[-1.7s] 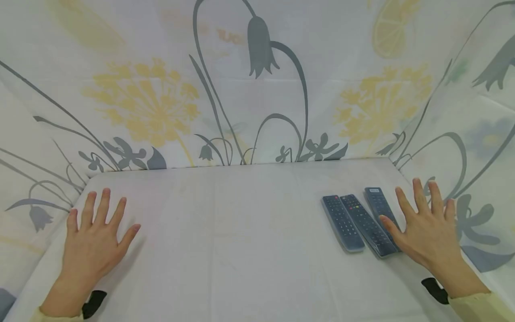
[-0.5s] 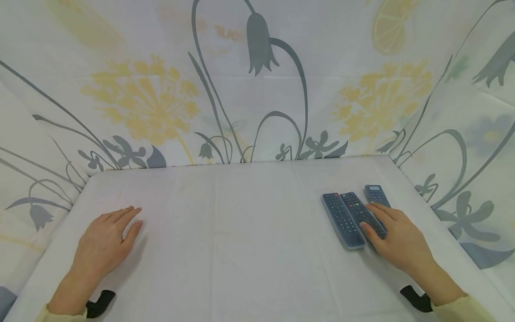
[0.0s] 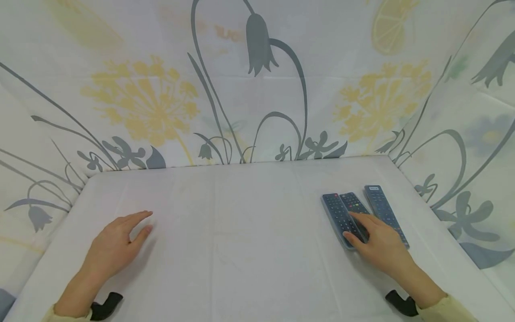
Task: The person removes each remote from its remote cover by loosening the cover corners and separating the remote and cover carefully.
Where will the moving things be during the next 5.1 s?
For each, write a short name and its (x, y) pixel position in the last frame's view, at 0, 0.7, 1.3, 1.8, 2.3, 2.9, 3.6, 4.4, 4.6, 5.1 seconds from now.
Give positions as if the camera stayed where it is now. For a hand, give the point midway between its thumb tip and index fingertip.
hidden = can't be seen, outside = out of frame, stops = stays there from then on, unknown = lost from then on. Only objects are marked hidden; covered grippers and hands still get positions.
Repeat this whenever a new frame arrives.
black remote control: (342, 221) (341, 220) (337, 218) (334, 214) (327, 213) (311, 219) (290, 226) (274, 231) (272, 230) (268, 231)
translucent blue silicone remote cover: (342, 221) (341, 220) (337, 218) (334, 214) (327, 213) (311, 219) (290, 226) (274, 231) (272, 230) (268, 231)
left hand: (156, 220) (168, 222) (181, 223) (187, 224) (195, 224) (209, 222) (232, 218) (247, 223) (246, 222) (243, 219)
right hand: (348, 223) (342, 222) (340, 223) (342, 220) (335, 218) (319, 224) (299, 229) (284, 233) (283, 233) (277, 236)

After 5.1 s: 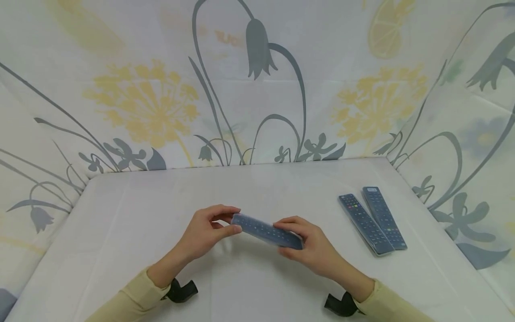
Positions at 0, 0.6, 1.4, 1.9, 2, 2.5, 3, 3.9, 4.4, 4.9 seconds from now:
black remote control: (267, 232) (262, 228) (256, 223) (255, 219) (254, 218) (252, 215) (258, 209) (257, 224) stops
translucent blue silicone remote cover: (267, 232) (262, 228) (256, 221) (255, 218) (254, 218) (252, 214) (256, 208) (256, 226) (255, 230) (254, 230)
left hand: (243, 220) (240, 215) (243, 205) (247, 201) (246, 201) (235, 197) (233, 200) (253, 216) (256, 211) (253, 209)
right hand: (277, 236) (270, 236) (263, 233) (260, 229) (259, 229) (264, 223) (282, 205) (266, 207) (260, 209) (259, 208)

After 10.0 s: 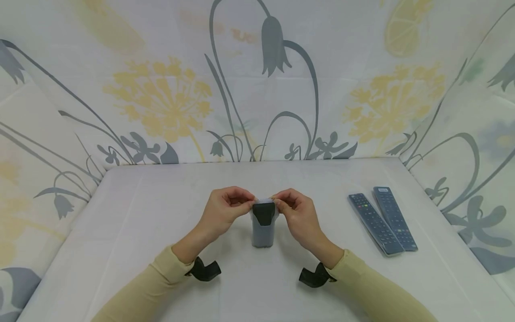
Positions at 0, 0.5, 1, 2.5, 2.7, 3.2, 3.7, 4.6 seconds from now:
left hand: (256, 201) (256, 200) (255, 202) (257, 213) (257, 213) (257, 217) (257, 221) (257, 226)
right hand: (275, 201) (274, 201) (276, 201) (276, 211) (277, 212) (275, 217) (275, 221) (274, 228)

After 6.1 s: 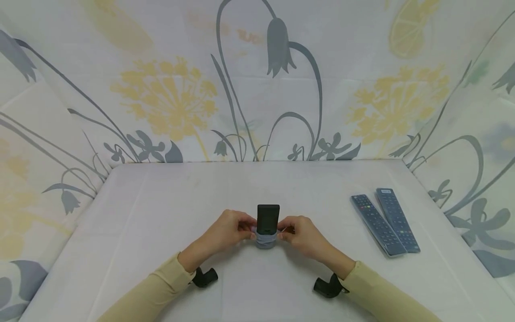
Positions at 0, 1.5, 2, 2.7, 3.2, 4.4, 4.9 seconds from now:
black remote control: (267, 226) (266, 224) (269, 222) (268, 216) (269, 212) (273, 215) (272, 219)
translucent blue silicone remote cover: (266, 240) (266, 240) (266, 239) (265, 234) (264, 230) (259, 213) (256, 216)
left hand: (259, 231) (263, 236) (264, 233) (262, 229) (262, 227) (260, 216) (256, 209)
right hand: (279, 233) (277, 235) (278, 233) (277, 227) (278, 219) (285, 213) (285, 217)

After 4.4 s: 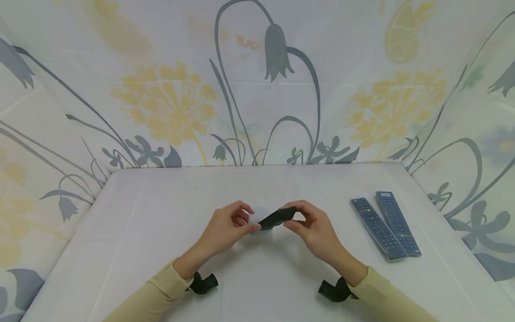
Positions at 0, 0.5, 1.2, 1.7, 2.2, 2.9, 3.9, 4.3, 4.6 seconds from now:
black remote control: (273, 219) (272, 224) (271, 212) (273, 208) (271, 211) (271, 213) stops
translucent blue silicone remote cover: (258, 217) (256, 220) (250, 207) (250, 204) (253, 207) (251, 211) (249, 211) stops
left hand: (259, 220) (256, 213) (247, 207) (248, 208) (252, 212) (249, 208) (248, 208) (243, 209) (240, 210)
right hand: (284, 217) (285, 221) (287, 215) (292, 205) (288, 210) (288, 213) (290, 209) (291, 209) (295, 211)

